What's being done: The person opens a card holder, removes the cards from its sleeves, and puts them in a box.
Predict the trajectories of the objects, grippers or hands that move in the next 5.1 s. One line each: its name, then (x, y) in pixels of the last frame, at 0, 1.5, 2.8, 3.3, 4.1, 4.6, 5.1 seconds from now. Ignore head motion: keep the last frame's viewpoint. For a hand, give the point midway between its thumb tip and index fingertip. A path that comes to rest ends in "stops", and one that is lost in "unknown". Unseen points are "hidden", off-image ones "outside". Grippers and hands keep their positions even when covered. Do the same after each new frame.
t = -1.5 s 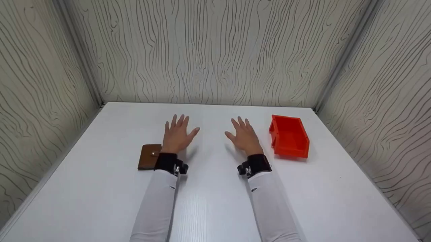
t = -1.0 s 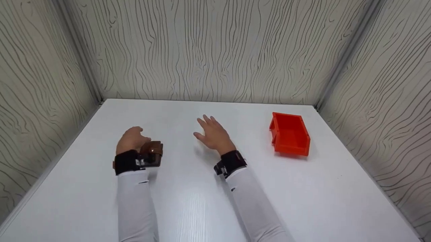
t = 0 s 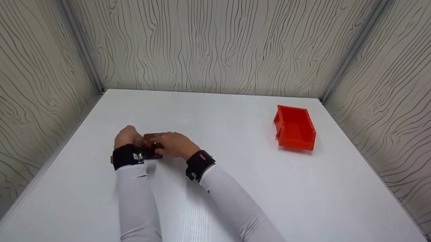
brown leather card holder: (152, 145) (181, 139) (220, 140) stops
left hand: (147, 149) (176, 141) (218, 142) stops
right hand: (159, 154) (187, 148) (228, 146) (228, 146) (228, 142) (228, 146) (226, 140)

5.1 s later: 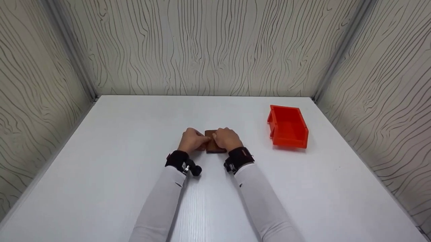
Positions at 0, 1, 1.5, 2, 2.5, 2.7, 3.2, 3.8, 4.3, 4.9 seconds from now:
brown leather card holder: (215, 143) (216, 141) (216, 141) (216, 141) (217, 141) (221, 145) (222, 147) (223, 150) (214, 143) (205, 141)
left hand: (213, 146) (213, 146) (213, 145) (213, 146) (216, 141) (226, 142) (230, 144) (230, 145) (214, 137) (194, 141)
right hand: (221, 142) (227, 141) (239, 143) (236, 148) stops

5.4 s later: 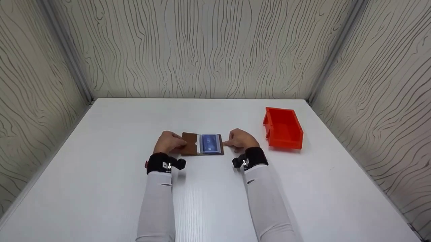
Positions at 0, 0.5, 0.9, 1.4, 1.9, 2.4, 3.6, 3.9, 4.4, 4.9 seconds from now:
left hand: (189, 147) (188, 148) (197, 145) (205, 145) (205, 146) (205, 145) (205, 146) (205, 146) (204, 145) (201, 146)
right hand: (233, 151) (233, 150) (233, 151) (233, 151) (233, 150) (218, 148) (213, 149) stops

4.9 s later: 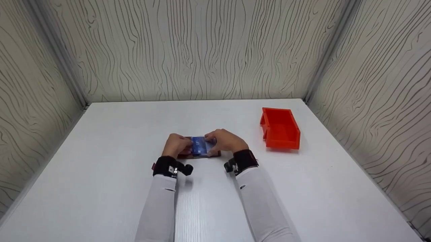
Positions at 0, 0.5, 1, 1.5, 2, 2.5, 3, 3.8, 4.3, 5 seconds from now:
blue card: (199, 146) (199, 145) (198, 146) (197, 146) (196, 146) (195, 146) (193, 145) (187, 140) (192, 135) (202, 129)
left hand: (198, 148) (200, 149) (200, 148) (199, 149) (198, 148) (197, 148) (195, 148) (187, 143) (193, 137) (204, 132)
right hand: (211, 153) (211, 154) (211, 154) (211, 155) (211, 154) (211, 155) (211, 155) (211, 155) (211, 152) (213, 135)

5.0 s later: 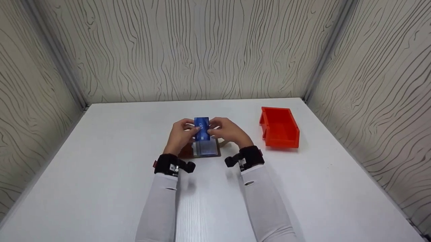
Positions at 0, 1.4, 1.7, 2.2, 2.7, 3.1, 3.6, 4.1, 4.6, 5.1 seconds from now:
blue card: (202, 128) (247, 107) (280, 104) (274, 121) (275, 129) (274, 133) stops
left hand: (204, 132) (203, 136) (202, 137) (202, 137) (202, 137) (201, 137) (199, 135) (198, 136) (198, 139) (198, 142)
right hand: (213, 134) (257, 113) (290, 110) (287, 124) (286, 130) (288, 130) (284, 112) (239, 120) (217, 146) (213, 150)

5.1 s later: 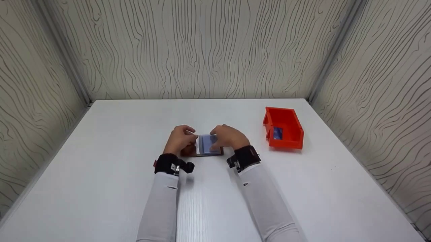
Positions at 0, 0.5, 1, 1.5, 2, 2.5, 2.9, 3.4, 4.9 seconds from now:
left hand: (201, 140) (201, 142) (201, 137) (201, 131) (197, 129) (193, 132) (196, 132) (203, 139) (206, 145)
right hand: (216, 149) (215, 152) (217, 144) (213, 143) (207, 142) (198, 154) (205, 145) (218, 148) (218, 152)

